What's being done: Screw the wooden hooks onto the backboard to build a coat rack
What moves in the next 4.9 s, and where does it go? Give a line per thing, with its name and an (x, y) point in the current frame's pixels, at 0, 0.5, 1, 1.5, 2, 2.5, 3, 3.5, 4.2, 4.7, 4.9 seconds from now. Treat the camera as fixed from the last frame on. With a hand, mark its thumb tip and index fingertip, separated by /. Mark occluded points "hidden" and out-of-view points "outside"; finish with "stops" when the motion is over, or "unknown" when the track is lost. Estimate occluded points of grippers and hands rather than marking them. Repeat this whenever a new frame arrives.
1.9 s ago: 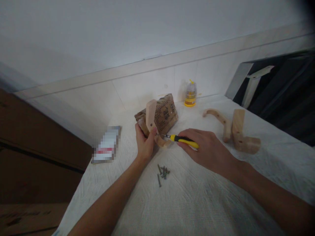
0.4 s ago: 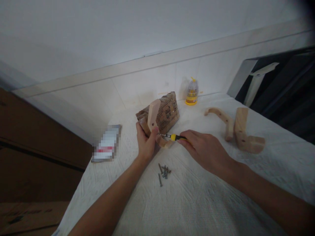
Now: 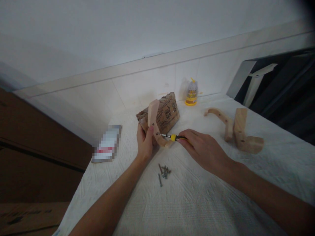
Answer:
yellow and black screwdriver: (176, 138) (183, 133) (182, 130) (182, 133) (180, 135) stops
right hand: (180, 139)/(180, 141) (184, 134)/(186, 136) (190, 130)/(191, 129) (186, 136)/(189, 129) (184, 132)/(185, 137) (183, 136)/(186, 137) (183, 140)/(184, 137) (182, 140)/(185, 138) (183, 138)/(183, 135) (184, 138)/(184, 136) (182, 137)/(186, 138)

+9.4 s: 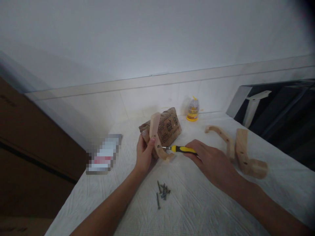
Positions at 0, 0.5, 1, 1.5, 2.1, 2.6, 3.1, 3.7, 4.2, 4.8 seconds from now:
right hand: (186, 152)/(188, 155) (187, 152)/(185, 153) (186, 156)/(186, 155) (184, 155)/(185, 152) (186, 150)/(185, 149) (185, 157)/(186, 157) (184, 154)/(182, 154) (184, 154)/(184, 156) (186, 151)/(187, 156) (183, 155)/(187, 159)

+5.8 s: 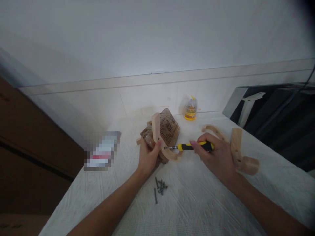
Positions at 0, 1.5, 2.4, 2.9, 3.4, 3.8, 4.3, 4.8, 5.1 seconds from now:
yellow and black screwdriver: (190, 147) (187, 140) (185, 144) (187, 147) stops
right hand: (189, 140)/(196, 147) (197, 141)/(190, 133) (196, 140)/(190, 139) (196, 139)/(194, 140) (191, 147)/(192, 148) (191, 146)/(193, 144) (191, 143)/(191, 140) (191, 149)/(190, 147) (190, 143)/(190, 144)

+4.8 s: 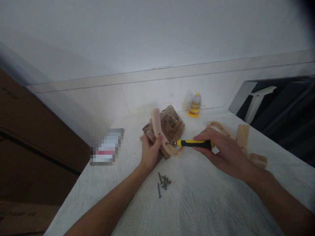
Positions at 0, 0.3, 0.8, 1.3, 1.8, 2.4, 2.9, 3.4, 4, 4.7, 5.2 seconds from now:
yellow and black screwdriver: (190, 143) (191, 144) (190, 141) (190, 143) (192, 138) (193, 147) stops
right hand: (195, 145)/(194, 143) (194, 139)/(194, 140) (196, 142)/(197, 137) (193, 140)/(195, 136) (197, 138)/(199, 136) (198, 150)/(197, 150) (196, 149)/(201, 153) (200, 148)/(200, 149) (204, 152)/(198, 149) (204, 150)/(200, 146) (202, 144)/(204, 149)

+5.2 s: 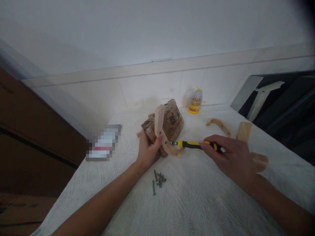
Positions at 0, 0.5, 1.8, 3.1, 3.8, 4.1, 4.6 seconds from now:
right hand: (199, 142)/(202, 148) (198, 151)/(193, 147) (201, 144)/(205, 148) (201, 154)/(196, 148) (198, 146)/(198, 142) (205, 152)/(198, 146) (199, 142)/(200, 147)

